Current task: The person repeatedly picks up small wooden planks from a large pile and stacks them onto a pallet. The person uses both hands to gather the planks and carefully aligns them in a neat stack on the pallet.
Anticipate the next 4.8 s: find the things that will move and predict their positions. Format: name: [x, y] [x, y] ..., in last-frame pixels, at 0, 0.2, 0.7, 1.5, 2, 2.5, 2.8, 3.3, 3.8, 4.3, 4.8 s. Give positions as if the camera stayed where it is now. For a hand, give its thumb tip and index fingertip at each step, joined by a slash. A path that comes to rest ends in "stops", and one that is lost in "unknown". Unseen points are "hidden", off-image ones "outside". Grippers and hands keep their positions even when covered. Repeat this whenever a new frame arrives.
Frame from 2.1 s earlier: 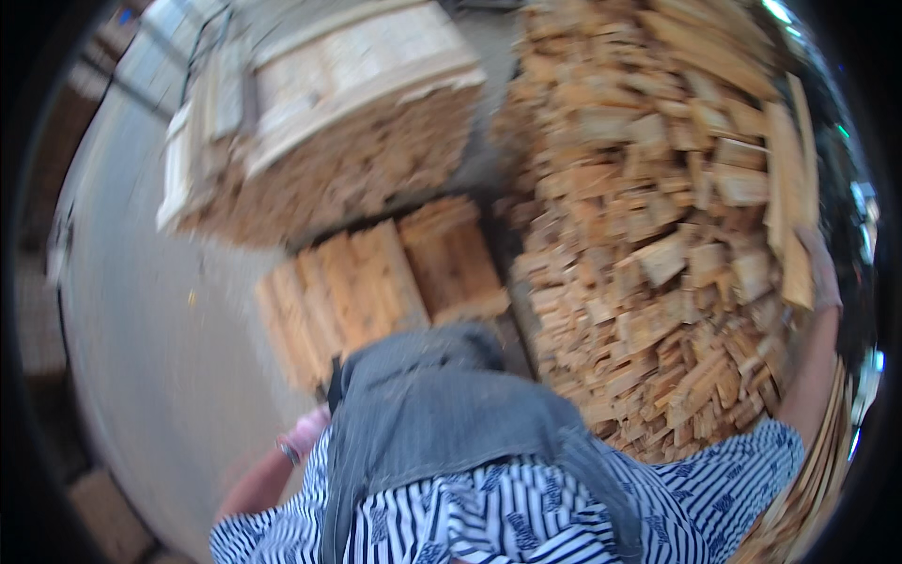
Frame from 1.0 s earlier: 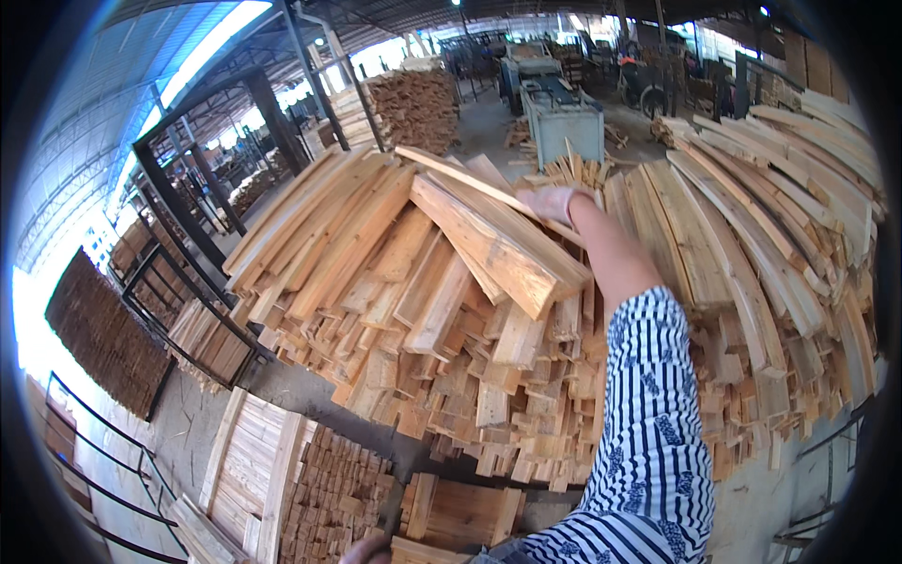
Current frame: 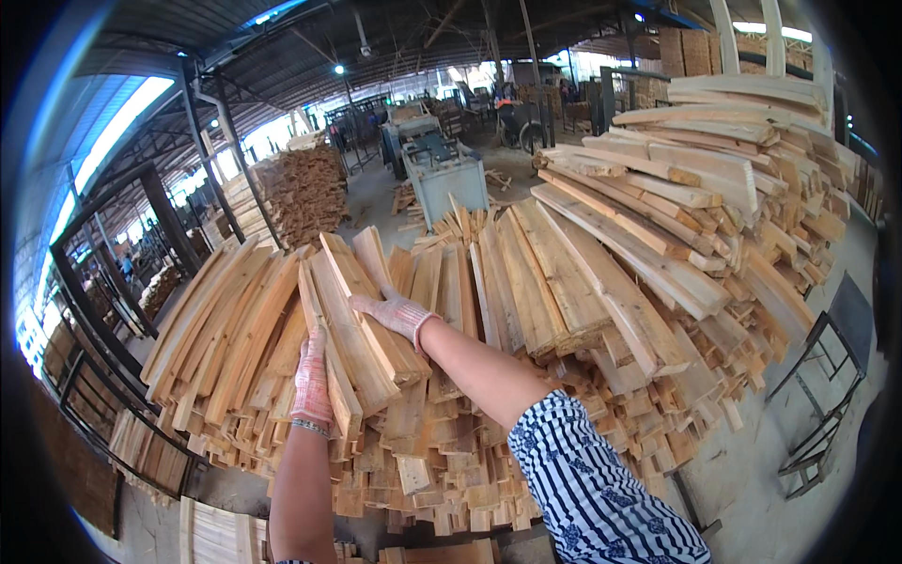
bundle of wide wooden planks: [359, 327] [369, 352] [398, 461] outside outside outside outside outside outside outside outside
left hand: [318, 333]/[330, 333] [319, 363]/[334, 356] [353, 479]/[378, 470] outside outside outside outside outside outside outside outside
right hand: [350, 301]/[379, 293] [360, 326]/[395, 321] [427, 444]/[424, 445] outside/[348, 553] outside outside outside outside outside outside outside

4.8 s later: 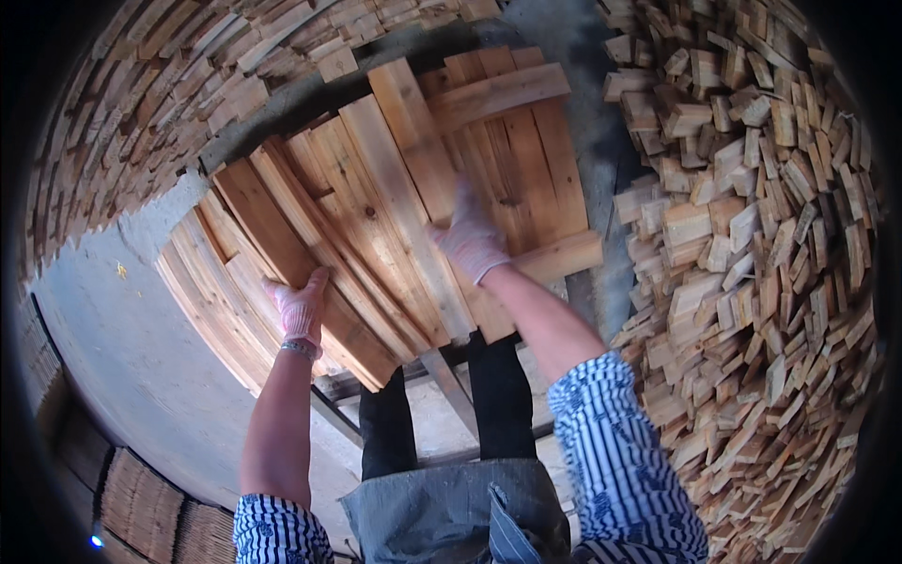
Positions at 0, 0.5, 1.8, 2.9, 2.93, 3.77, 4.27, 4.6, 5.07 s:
bundle of wide wooden planks: [313, 268] [297, 276] [281, 290] hidden hidden hidden hidden hidden hidden
left hand: [322, 270]/[268, 275] [310, 275]/[262, 275] [296, 287]/[250, 284] [381, 239]/[314, 231] [375, 243]/[310, 235] [322, 279]/[323, 257] [382, 415]/[375, 417] [334, 403]/[349, 403] [366, 426]/[378, 408]
right hand: [436, 222]/[467, 168] [390, 244]/[403, 192] [461, 200]/[489, 171] [512, 213]/[549, 163] [518, 209]/[555, 160] [526, 432]/[544, 398] unknown

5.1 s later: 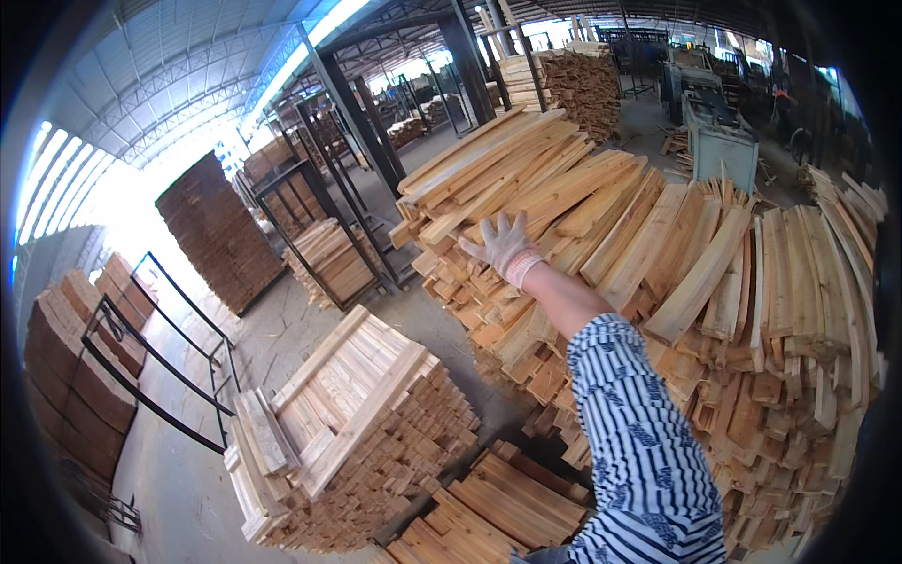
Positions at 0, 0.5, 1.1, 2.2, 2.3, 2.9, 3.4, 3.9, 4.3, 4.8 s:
bundle of narrow wooden planks: [564, 197] [563, 299] [562, 393] [551, 558] [552, 557] [465, 555] [465, 561] [470, 557] [470, 560] outside
single narrow wooden plank: hidden hidden hidden hidden hidden hidden hidden [480, 526] [566, 545] [569, 549]
left hand: [463, 563]/outside [509, 366]/[568, 363] [568, 454]/[575, 434] [521, 536]/[532, 536] [522, 538]/[533, 537] [474, 556]/[459, 563] [479, 561]/outside [478, 555]/outside [477, 555]/outside outside
right hand: [495, 250]/[464, 237] [563, 420]/[533, 436] [557, 438]/[587, 387] [516, 536]/[520, 542] [521, 539]/[526, 539] [530, 466]/[529, 447] [499, 516]/[500, 493] [495, 547]/[502, 521] [550, 546]/[556, 546] [570, 529]/[566, 538]

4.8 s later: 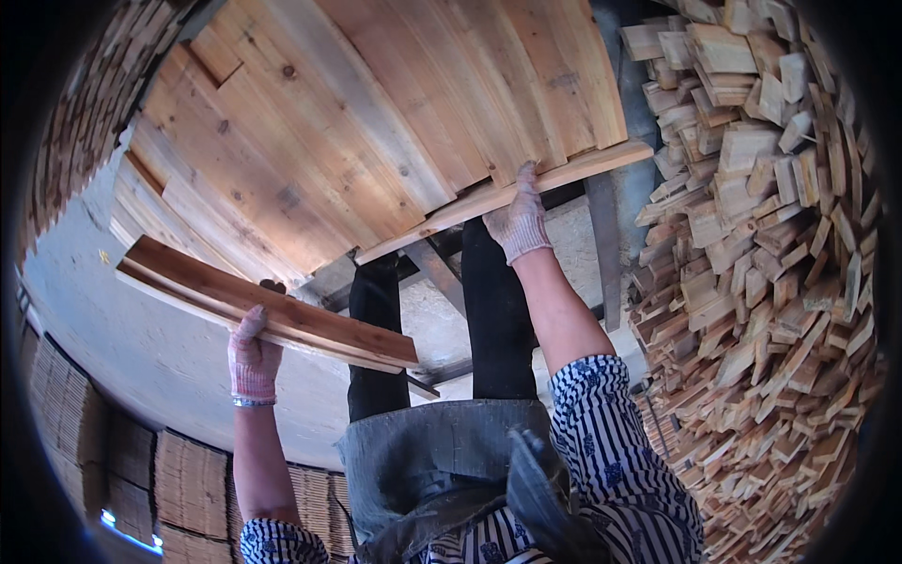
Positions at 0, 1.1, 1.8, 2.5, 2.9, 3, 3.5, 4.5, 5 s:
bundle of narrow wooden planks: [265, 310] [270, 352] [280, 350] [270, 322] [270, 420] [250, 485] hidden hidden hidden
single narrow wooden plank: [505, 197] [509, 200] [568, 168] [498, 129] [244, 214] [223, 298] hidden hidden hidden
left hand: [261, 312]/[262, 282] [295, 344]/[297, 329] [312, 321]/[318, 311] [293, 291]/[305, 272] [311, 376]/[315, 353] [287, 407]/[307, 371] [241, 530]/[256, 482] unknown
right hand: [533, 162]/[503, 164] [564, 161]/[533, 161] [568, 128]/[586, 117] [466, 141]/[499, 105] [286, 318]/[295, 217] [235, 378]/[252, 266] unknown

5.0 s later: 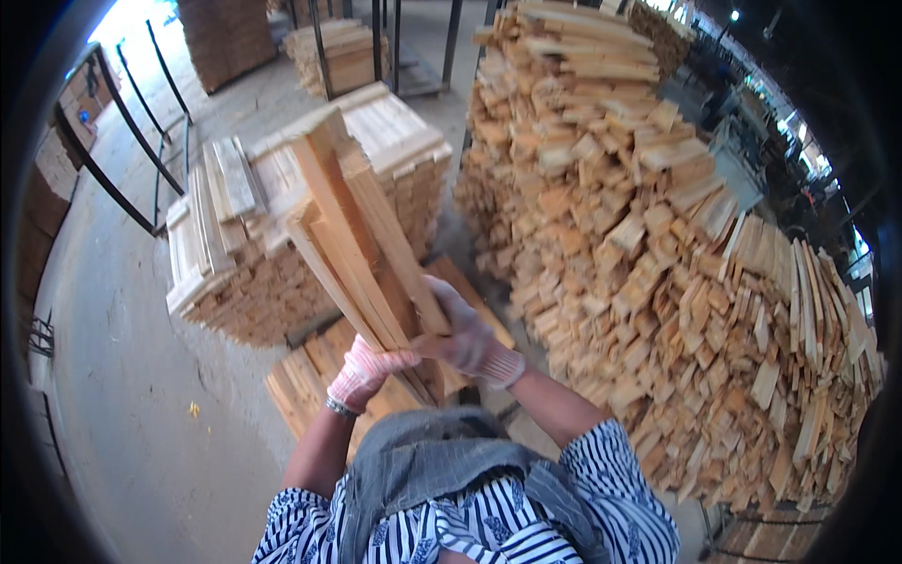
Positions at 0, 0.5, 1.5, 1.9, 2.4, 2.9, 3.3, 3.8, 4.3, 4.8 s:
bundle of narrow wooden planks: [359, 275] [324, 346] [309, 347] [316, 347] [313, 348] [321, 354] [322, 349] [332, 337] [332, 337] hidden
small bunch of wooden slats: [397, 247] [346, 347] [416, 323] [417, 325] [404, 324] [407, 304] [413, 292] stops
left hand: [416, 353]/[405, 318] [368, 385]/[361, 370] [311, 379]/[303, 371] [319, 363]/[317, 357] [307, 372]/[304, 365] [302, 387]/[292, 367] [322, 384]/[304, 360] [397, 404]/[391, 400] [373, 396]/[369, 392] [396, 377]/[391, 368]
right hand: [411, 346]/[423, 282] [358, 376]/[352, 344] [443, 317]/[430, 302] [442, 319]/[427, 307] [425, 319]/[415, 308] [411, 308]/[407, 305] [414, 324]/[406, 309] [480, 382]/[489, 356] [559, 58]/[566, 31] [522, 22]/[509, 3]

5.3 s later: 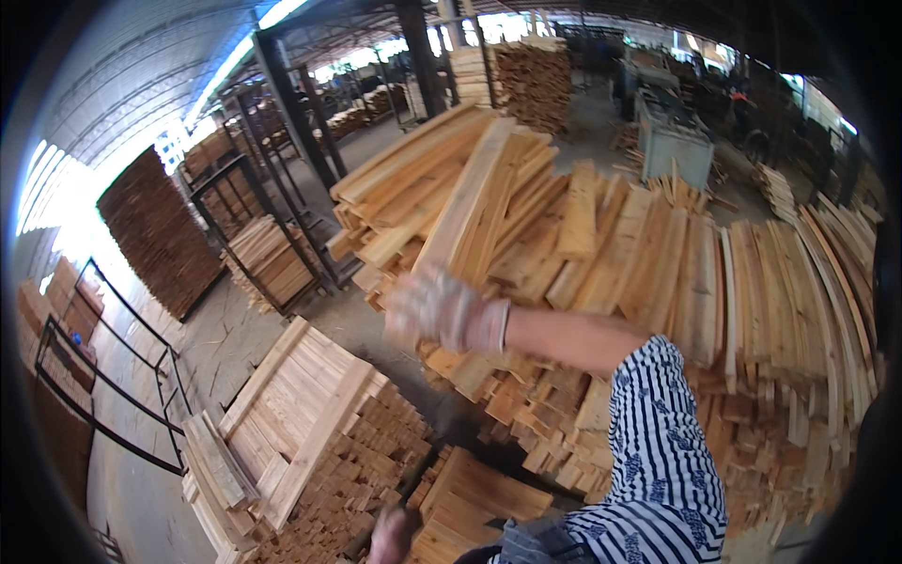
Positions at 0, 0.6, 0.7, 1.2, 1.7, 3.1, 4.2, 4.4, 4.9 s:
bunch of long wooden planks: [458, 219] [458, 343] [459, 340] [347, 508] [324, 540] [285, 512] outside outside outside
pair of pale wooden planks: hidden [470, 200] [470, 200] [460, 193] [440, 214] [499, 423] outside outside outside
left hand: [402, 513]/[402, 502] [491, 399]/[451, 367] [484, 412]/[447, 377] outside outside outside/[323, 560] outside outside outside
right hand: [415, 329]/[387, 313] [451, 537]/[446, 525] [441, 546]/[437, 536] [399, 231]/[399, 247] [401, 238]/[388, 246] [515, 501]/[510, 459] outside/[421, 563] outside/[438, 562] outside/[460, 552]

